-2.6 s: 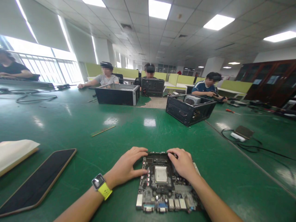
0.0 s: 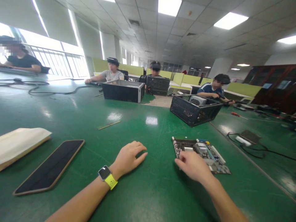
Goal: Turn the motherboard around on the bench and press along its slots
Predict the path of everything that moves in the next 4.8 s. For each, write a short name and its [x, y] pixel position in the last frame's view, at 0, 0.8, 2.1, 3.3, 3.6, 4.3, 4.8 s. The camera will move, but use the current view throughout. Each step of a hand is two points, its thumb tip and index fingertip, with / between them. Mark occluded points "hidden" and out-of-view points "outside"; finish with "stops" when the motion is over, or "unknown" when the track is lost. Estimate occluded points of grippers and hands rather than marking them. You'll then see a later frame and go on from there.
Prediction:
computer motherboard: [199, 155] [174, 180] [177, 179] [168, 177] [168, 180] stops
left hand: [146, 154]/[147, 152] [152, 166]/[154, 157] [144, 150]/[144, 141] [150, 165]/[148, 160] [149, 164]/[150, 155] [149, 164]/[151, 155] [148, 158]/[148, 153]
right hand: [177, 160]/[182, 166] [177, 154]/[172, 153] [135, 208]/[139, 180] [169, 152]/[167, 143] [173, 154]/[168, 154] [172, 154]/[168, 154] [171, 151]/[170, 149]

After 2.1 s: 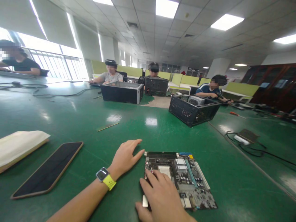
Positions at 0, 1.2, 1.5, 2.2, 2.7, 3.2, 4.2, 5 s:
computer motherboard: [176, 179] [167, 177] [167, 181] [167, 181] [167, 180] [171, 179] [179, 172] [170, 181]
left hand: [143, 151]/[143, 142] [149, 165]/[147, 161] [148, 164]/[149, 156] [148, 165]/[150, 156] [146, 159]/[147, 153] [140, 148]/[141, 146] [146, 155]/[148, 154] [148, 166]/[152, 157]
right hand: [134, 209]/[137, 181] [168, 152]/[165, 144] [171, 154]/[167, 155] [170, 154]/[166, 154] [170, 152]/[168, 149] [132, 203]/[142, 195] [153, 183]/[157, 188] [172, 155]/[169, 155]

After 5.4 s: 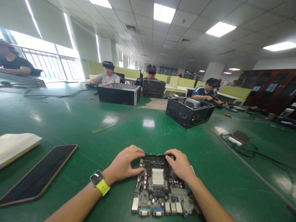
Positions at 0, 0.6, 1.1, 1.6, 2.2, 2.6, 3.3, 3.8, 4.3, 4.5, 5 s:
computer motherboard: [166, 183] [168, 183] [185, 150] [191, 147] [166, 186] stops
left hand: [143, 168]/[147, 158] [138, 151]/[137, 149] [137, 152]/[137, 149] [139, 153]/[139, 152] [145, 167]/[147, 162] [145, 168]/[150, 158] [145, 167]/[149, 159] [145, 167]/[148, 159] [145, 168]/[147, 159] [145, 168]/[147, 159] [140, 155]/[142, 153]
right hand: [167, 157]/[165, 156] [126, 205]/[142, 166] [166, 158]/[169, 149] [177, 153]/[179, 158] [168, 157]/[166, 156] [169, 158]/[166, 158] [168, 158]/[165, 158] [167, 157]/[165, 159] [166, 157]/[165, 159] [166, 157]/[164, 159] [138, 189]/[148, 162]

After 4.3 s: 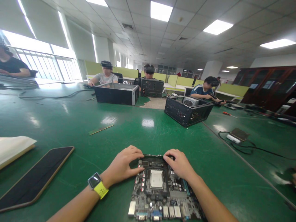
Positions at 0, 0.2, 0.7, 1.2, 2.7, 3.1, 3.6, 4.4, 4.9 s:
computer motherboard: [165, 186] [165, 186] [166, 185] [180, 161] [161, 182] stops
left hand: [143, 168]/[146, 160] [143, 168]/[146, 160] [138, 156]/[140, 153] [137, 155]/[138, 154] [142, 167]/[146, 160] [141, 165]/[144, 159] [141, 163]/[143, 158] stops
right hand: [165, 156]/[164, 159] [164, 157]/[163, 159] [137, 190]/[147, 163] [155, 169]/[158, 158] [165, 153]/[163, 155] stops

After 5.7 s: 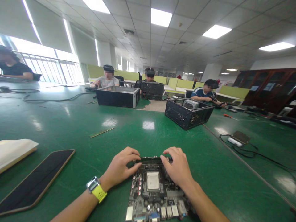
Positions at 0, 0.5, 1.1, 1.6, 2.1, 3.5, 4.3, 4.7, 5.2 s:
computer motherboard: [161, 187] [163, 187] [195, 151] [163, 187] [163, 186] [173, 173] [173, 172] [160, 190] [160, 190]
left hand: [139, 163]/[141, 162] [136, 156]/[137, 156] [137, 158]/[139, 159] [141, 170]/[142, 167] [141, 169]/[143, 163] [136, 158]/[137, 156] [141, 166]/[143, 161] [143, 173]/[145, 167] [143, 172]/[147, 164]
right hand: [163, 157]/[163, 157] [118, 220]/[128, 213] [176, 156]/[179, 160] [165, 158]/[164, 151] [165, 157]/[162, 156] [138, 198]/[141, 195] [145, 196]/[146, 198] [164, 159]/[162, 154] [164, 158]/[162, 159]

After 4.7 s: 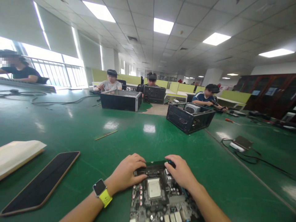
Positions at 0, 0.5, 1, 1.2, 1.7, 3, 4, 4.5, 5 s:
computer motherboard: [163, 194] [163, 194] [163, 193] [163, 194] [163, 193] [163, 193] [170, 186] [192, 153] [166, 190]
left hand: [146, 176]/[148, 170] [146, 175]/[150, 167] [146, 174]/[150, 166] [146, 175]/[151, 166] [146, 174]/[149, 167] [145, 173]/[148, 169] [141, 162]/[143, 162] [141, 162]/[143, 162] [145, 174]/[149, 168]
right hand: [167, 162]/[165, 157] [167, 162]/[164, 163] [169, 164]/[166, 164] [169, 164]/[165, 164] [169, 164]/[165, 165] [169, 164]/[164, 164] [135, 211]/[138, 209] [178, 161]/[177, 162] [162, 167]/[159, 163]

